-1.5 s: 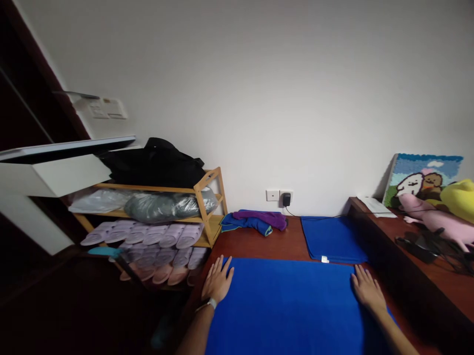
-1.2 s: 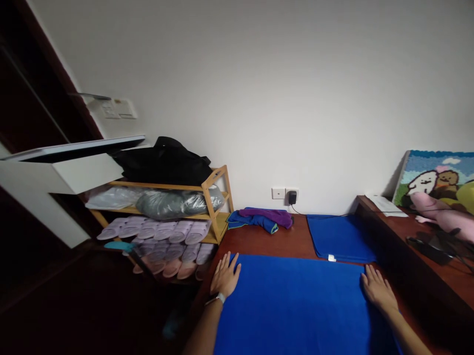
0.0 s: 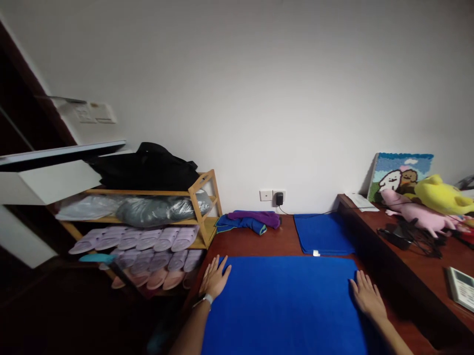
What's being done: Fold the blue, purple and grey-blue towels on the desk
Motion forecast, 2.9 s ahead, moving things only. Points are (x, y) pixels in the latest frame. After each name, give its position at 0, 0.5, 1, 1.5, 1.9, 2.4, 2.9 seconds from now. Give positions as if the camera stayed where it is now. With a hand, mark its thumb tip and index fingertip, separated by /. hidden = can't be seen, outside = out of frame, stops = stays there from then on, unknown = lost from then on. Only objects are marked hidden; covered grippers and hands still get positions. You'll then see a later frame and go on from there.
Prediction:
left hand: (227, 266)/(225, 256) (228, 305)/(231, 286) (227, 306)/(230, 286) (227, 306)/(228, 286) (227, 306)/(229, 287) (227, 306)/(229, 287) (224, 283)/(225, 274)
right hand: (351, 283)/(355, 273) (237, 310)/(240, 288) (335, 313)/(338, 295) (353, 311)/(353, 297) (256, 303)/(261, 281) (333, 299)/(337, 285) (319, 289)/(321, 274)

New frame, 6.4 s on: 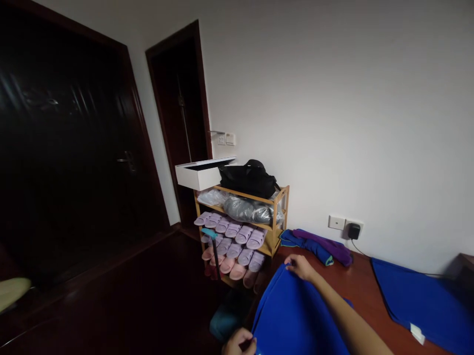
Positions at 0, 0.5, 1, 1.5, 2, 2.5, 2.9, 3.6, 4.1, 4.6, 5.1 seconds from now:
blue towel: (293, 316) (324, 313) outside outside outside outside outside (350, 340) (351, 347) (351, 346) (345, 336)
right hand: (287, 269)/(285, 266) (386, 280)/(382, 276) (467, 325)/(456, 322) outside outside outside outside outside/(365, 349) (372, 354)/(377, 335) outside/(383, 332) (385, 328)/(389, 315)

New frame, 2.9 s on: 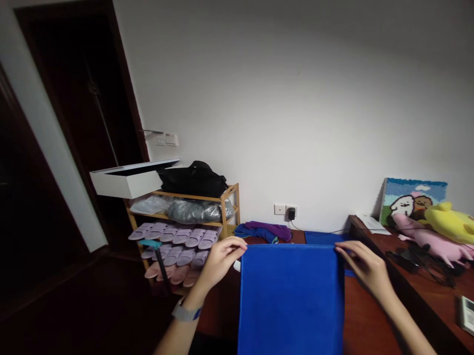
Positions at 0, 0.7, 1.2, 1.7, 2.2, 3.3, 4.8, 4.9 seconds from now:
blue towel: (292, 304) (282, 298) (281, 302) (281, 302) (278, 299) stops
left hand: (245, 249)/(246, 251) (269, 296)/(273, 283) (273, 304)/(272, 288) (280, 308)/(276, 291) (279, 307)/(280, 289) (259, 262)/(258, 254) (304, 288)/(303, 273) (299, 284)/(297, 271)
right hand: (339, 253)/(335, 249) (289, 314)/(295, 299) (296, 300)/(301, 286) (304, 296)/(305, 283) (307, 279)/(311, 271) stops

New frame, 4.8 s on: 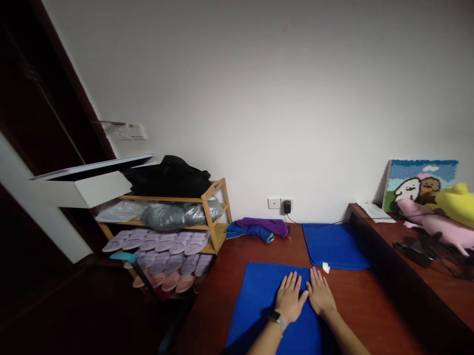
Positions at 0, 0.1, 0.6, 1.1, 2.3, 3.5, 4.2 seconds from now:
left hand: (304, 292)/(302, 274) (298, 288)/(295, 271) (256, 274)/(250, 262) (305, 298)/(302, 280) (311, 323)/(307, 296) (273, 315)/(271, 290) (245, 329)/(244, 301)
right hand: (308, 282)/(311, 269) (308, 282)/(311, 269) (307, 280)/(311, 268) (307, 296)/(311, 281) (310, 320)/(314, 300) (311, 342)/(317, 318) (312, 345)/(317, 320)

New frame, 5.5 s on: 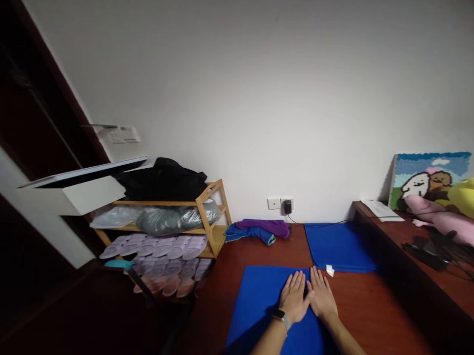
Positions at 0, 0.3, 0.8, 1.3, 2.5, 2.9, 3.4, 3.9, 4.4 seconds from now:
left hand: (308, 290)/(305, 273) (269, 277)/(264, 262) (286, 282)/(282, 264) (272, 280)/(268, 265) (300, 292)/(296, 272) (271, 299)/(266, 280) (255, 300)/(248, 281) (302, 320)/(298, 293) (256, 323)/(251, 298)
right hand: (308, 285)/(310, 270) (307, 282)/(312, 269) (308, 283)/(312, 269) (308, 282)/(312, 269) (310, 292)/(312, 277) (310, 292)/(314, 277) (311, 310)/(315, 292) (312, 317)/(316, 296) (311, 312)/(315, 293)

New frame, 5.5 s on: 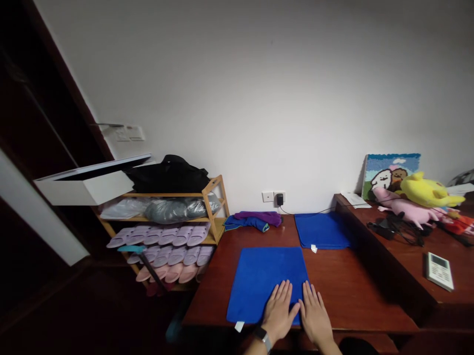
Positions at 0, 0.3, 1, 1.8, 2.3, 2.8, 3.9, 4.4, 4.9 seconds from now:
left hand: (295, 304)/(293, 281) (248, 309)/(247, 286) (245, 301)/(242, 279) (257, 277)/(249, 263) (255, 277)/(248, 263) (292, 270)/(289, 257) (256, 263)/(249, 252) (285, 258)/(283, 246) (253, 250)/(247, 243)

